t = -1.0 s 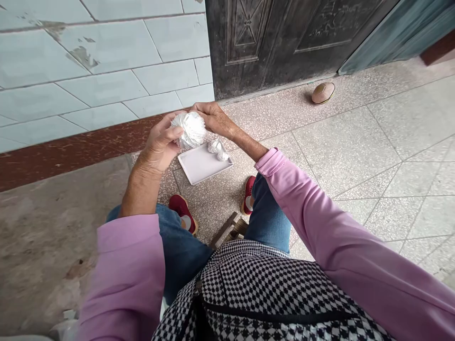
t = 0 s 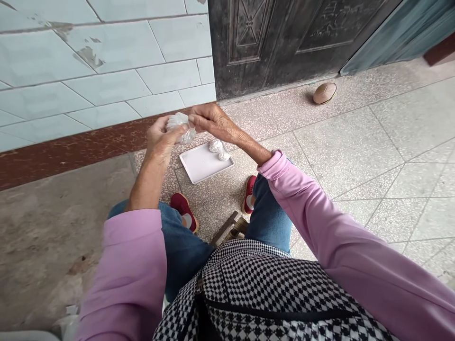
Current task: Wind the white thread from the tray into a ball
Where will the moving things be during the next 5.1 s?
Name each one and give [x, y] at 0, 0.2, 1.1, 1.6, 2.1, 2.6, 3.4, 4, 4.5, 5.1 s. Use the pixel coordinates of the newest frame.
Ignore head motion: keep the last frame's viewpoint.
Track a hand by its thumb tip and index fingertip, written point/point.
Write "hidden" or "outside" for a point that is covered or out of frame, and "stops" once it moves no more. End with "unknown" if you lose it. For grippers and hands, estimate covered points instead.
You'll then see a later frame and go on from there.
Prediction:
large white thread ball: [181, 128] [195, 136] [170, 122] [184, 130] [199, 139] [166, 118] [83, 105] [145, 109] [147, 107] [77, 113]
left hand: [190, 123]/[176, 118] [198, 131]/[192, 125] [167, 112]/[161, 114] [190, 124]/[182, 121] [192, 135]/[198, 129] [160, 111]/[159, 114] [33, 98]/[60, 95] [134, 103]/[135, 99] [125, 98]/[132, 93] [12, 99]/[61, 99]
right hand: [185, 117]/[195, 128] [189, 109]/[200, 122] [185, 136]/[191, 144] [174, 122]/[195, 125] [172, 109]/[198, 117] [182, 126]/[190, 134] [189, 119]/[203, 129] [186, 108]/[182, 111] [184, 125]/[191, 133] [238, 129]/[233, 134]

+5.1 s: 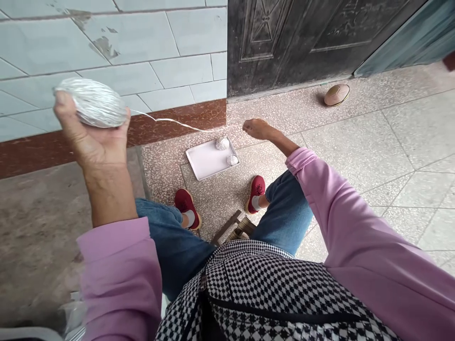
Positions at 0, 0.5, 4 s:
large white thread ball: [92, 102] [156, 101] [131, 92]
left hand: [32, 85]/[77, 88] [128, 85]/[141, 87] [61, 67]/[116, 78]
right hand: [247, 128]/[241, 132] [181, 130]/[185, 140] unknown

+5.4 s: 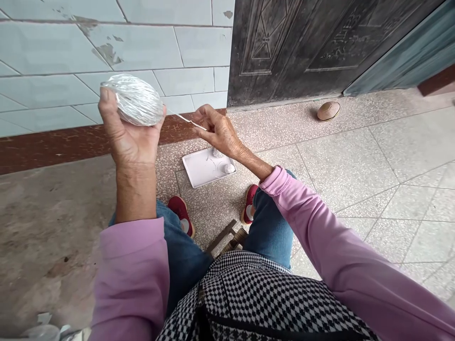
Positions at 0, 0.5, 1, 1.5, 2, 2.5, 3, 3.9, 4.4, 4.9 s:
large white thread ball: [134, 99] [139, 103] [141, 102] [139, 100] [140, 99] [143, 100] [143, 100] [146, 101] [139, 99] [132, 98]
left hand: [57, 88]/[117, 86] [80, 78]/[120, 88] [98, 79]/[133, 96] [63, 85]/[122, 85] [66, 88]/[126, 85] [70, 91]/[130, 85] [61, 92]/[127, 85] [67, 88]/[128, 86] [49, 93]/[120, 85] [60, 83]/[118, 94]
right hand: [191, 127]/[195, 122] [185, 114]/[200, 130] [189, 119]/[201, 129] [194, 118]/[196, 122] [196, 118]/[201, 125] [195, 123]/[200, 125] [193, 136]/[198, 134] [176, 125]/[195, 135] [189, 130]/[197, 135] [194, 125]/[201, 130]

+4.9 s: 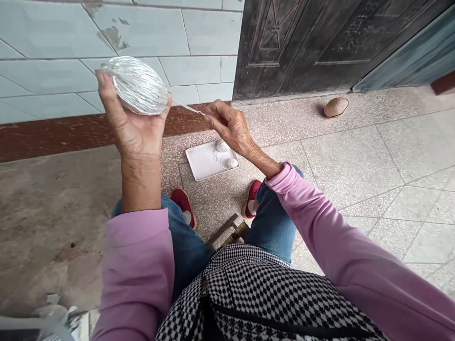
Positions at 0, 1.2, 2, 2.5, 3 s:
large white thread ball: [137, 85] [172, 136] [166, 150] [169, 155] [182, 151]
left hand: [65, 64]/[122, 80] [167, 135]/[174, 113] [161, 145]/[176, 134] [149, 150]/[188, 140] [182, 154]/[195, 137]
right hand: [200, 116]/[206, 122] [189, 109]/[211, 127] [233, 106]/[246, 120] [214, 127]/[223, 130] [191, 155]/[201, 148]

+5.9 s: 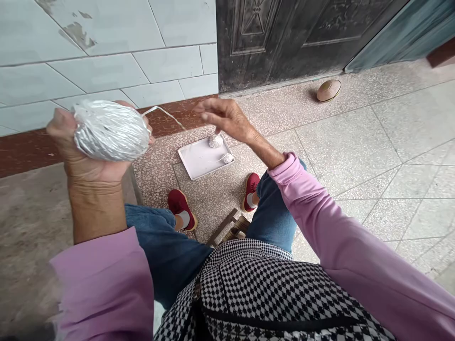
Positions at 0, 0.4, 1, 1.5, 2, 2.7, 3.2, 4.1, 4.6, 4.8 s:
large white thread ball: hidden [140, 130] [137, 121] [156, 127] [168, 126] [167, 124] [157, 108] [182, 130] [202, 135] [200, 132]
right hand: [192, 118]/[193, 115] [157, 106]/[174, 114] [175, 119]/[192, 131] [186, 118]/[202, 125] [201, 109]/[217, 120] [211, 105]/[204, 106] [158, 132]/[187, 141] [178, 101]/[201, 122] [178, 101]/[203, 119] [178, 98]/[202, 117]

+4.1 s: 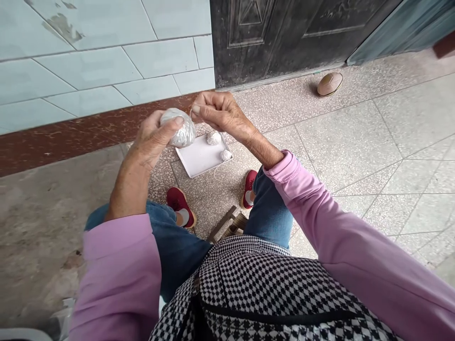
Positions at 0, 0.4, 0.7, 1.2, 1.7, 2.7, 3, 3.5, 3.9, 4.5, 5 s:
large white thread ball: [178, 128] [198, 133] [196, 130] [197, 133] [162, 108] [197, 140] [193, 136] [169, 112] [166, 111] [196, 138] [192, 133]
left hand: [183, 115]/[176, 120] [204, 131]/[202, 122] [204, 138]/[196, 122] [194, 146]/[195, 119] [163, 109]/[156, 98] [195, 142]/[203, 131] [188, 133]/[196, 125] [164, 108]/[169, 101] [166, 106]/[158, 103] [195, 136]/[199, 129] [180, 132]/[194, 119]
right hand: [171, 98]/[197, 120] [172, 98]/[199, 116] [171, 95]/[198, 114] [179, 95]/[198, 113] [175, 121]/[196, 132] [176, 101]/[207, 117] [174, 105]/[202, 116] [179, 117]/[200, 129] [180, 133]/[199, 140] [180, 108]/[208, 119] [176, 97]/[199, 114]

